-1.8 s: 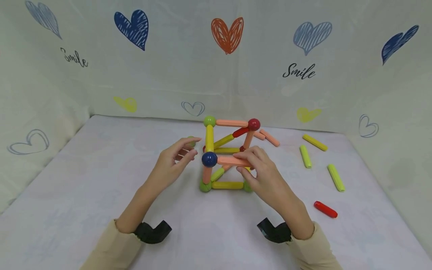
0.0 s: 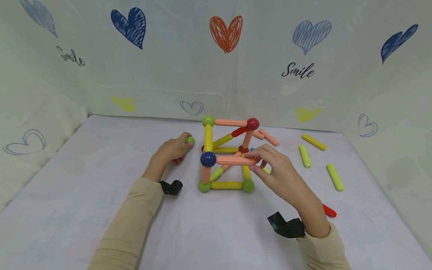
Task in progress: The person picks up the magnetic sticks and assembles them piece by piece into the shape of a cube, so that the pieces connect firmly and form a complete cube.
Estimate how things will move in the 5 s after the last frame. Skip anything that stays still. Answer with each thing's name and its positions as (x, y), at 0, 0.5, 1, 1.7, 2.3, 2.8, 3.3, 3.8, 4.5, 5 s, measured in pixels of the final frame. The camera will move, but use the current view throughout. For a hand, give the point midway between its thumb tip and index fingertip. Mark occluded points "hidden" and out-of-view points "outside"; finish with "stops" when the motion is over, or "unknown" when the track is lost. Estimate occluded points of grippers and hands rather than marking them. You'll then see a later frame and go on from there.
green magnetic ball: (190, 141) (185, 147) (181, 165) (229, 199) (232, 199) (237, 197) stops
left hand: (189, 141) (185, 149) (182, 169) (231, 204) (234, 204) (233, 197) (201, 153) (213, 160) stops
right hand: (246, 165) (246, 165) (246, 166) (245, 165) (244, 165) (245, 165) (243, 165) (242, 165) (245, 168) (232, 197)

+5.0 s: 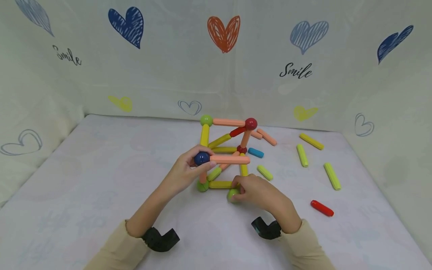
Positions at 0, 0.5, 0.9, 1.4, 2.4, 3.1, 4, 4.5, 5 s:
green magnetic ball: (234, 196) (238, 193) (262, 162) (257, 161) stops
long lime magnetic stick: (332, 176) (332, 176) (332, 176) (332, 176) (332, 176) (332, 176) (331, 175) (311, 156) (269, 165)
right hand: (230, 197) (235, 194) (260, 163) (256, 162) (274, 153) (335, 167) (333, 176) (311, 156) (268, 168)

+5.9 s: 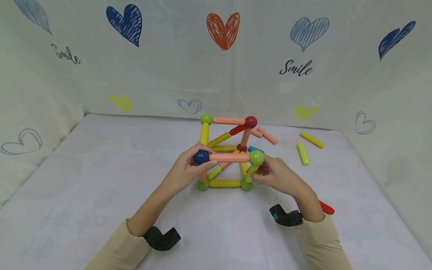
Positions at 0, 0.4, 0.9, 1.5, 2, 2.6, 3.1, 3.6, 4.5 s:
long lime magnetic stick: (303, 154) (303, 154) (303, 154) (303, 154) (303, 154) (302, 153) (301, 155) (299, 144) (234, 183)
left hand: (213, 160) (213, 160) (213, 160) (212, 158) (204, 160) stops
right hand: (250, 173) (249, 173) (260, 169) (304, 155) (308, 161) (307, 162) (306, 165) (299, 155) (225, 188)

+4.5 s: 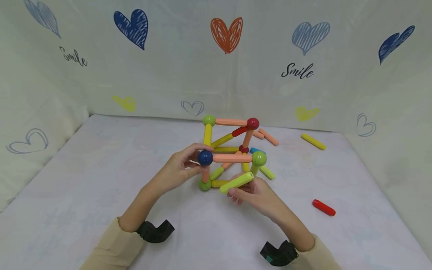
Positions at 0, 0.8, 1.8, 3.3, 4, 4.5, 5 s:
long lime magnetic stick: (237, 182) (223, 178) stops
short lime magnetic stick: (268, 173) (268, 173) (268, 173) (269, 170) (278, 164) (245, 172) (243, 169)
right hand: (227, 188) (218, 181) (231, 184) (271, 174) (270, 170) (241, 179) (238, 176)

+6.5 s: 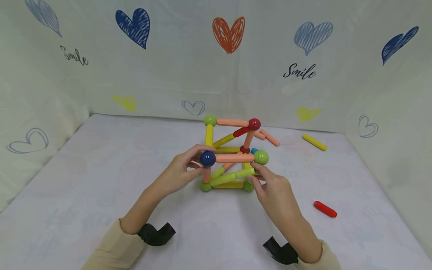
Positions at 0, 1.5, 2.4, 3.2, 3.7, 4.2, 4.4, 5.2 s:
magnetic stick cube frame: (230, 153) (231, 153) (231, 154) (230, 157) (231, 165) stops
green magnetic ball: (261, 157) (261, 157) (263, 163) (252, 175) (228, 189) (228, 188) (228, 188) (224, 184)
long lime magnetic stick: hidden (253, 177) (254, 178) (245, 188) (225, 202) (226, 202) (226, 202) (221, 197)
long lime magnetic stick: (223, 179) (225, 178) (224, 177) (216, 176) (206, 175) (206, 175) (206, 175) (207, 172)
short lime magnetic stick: (244, 173) (248, 169) (246, 169) (235, 176) (216, 182) (216, 182) stops
left hand: (209, 162) (211, 162) (207, 160) (199, 167) (196, 162) (196, 174) (208, 201) (218, 207)
right hand: (248, 174) (256, 161) (257, 168) (241, 188) (220, 202) (258, 186) (266, 176) (259, 178)

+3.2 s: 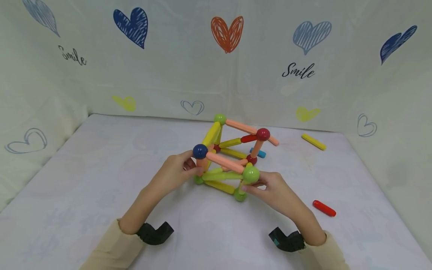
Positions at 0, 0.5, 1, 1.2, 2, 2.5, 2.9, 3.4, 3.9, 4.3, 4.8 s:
green magnetic ball: (251, 175) (227, 189) (227, 188) (227, 188) (223, 184) (204, 167) (202, 161) stops
long lime magnetic stick: (244, 187) (224, 202) (225, 202) (225, 202) (220, 197) (206, 180) (203, 174) stops
long lime magnetic stick: (215, 176) (205, 175) (205, 175) (205, 175) (206, 172) hidden hidden hidden hidden hidden hidden
short lime magnetic stick: (234, 175) (215, 182) (215, 182) (215, 182) (214, 178) hidden hidden hidden hidden hidden hidden
left hand: (198, 167) (195, 162) (195, 174) (207, 201) (217, 207) (203, 190) (200, 182) (197, 173) (205, 159) stops
right hand: (240, 188) (219, 202) (257, 186) (265, 176) (258, 177) (248, 178) (245, 176) (258, 180) (279, 155) (279, 144) (276, 144)

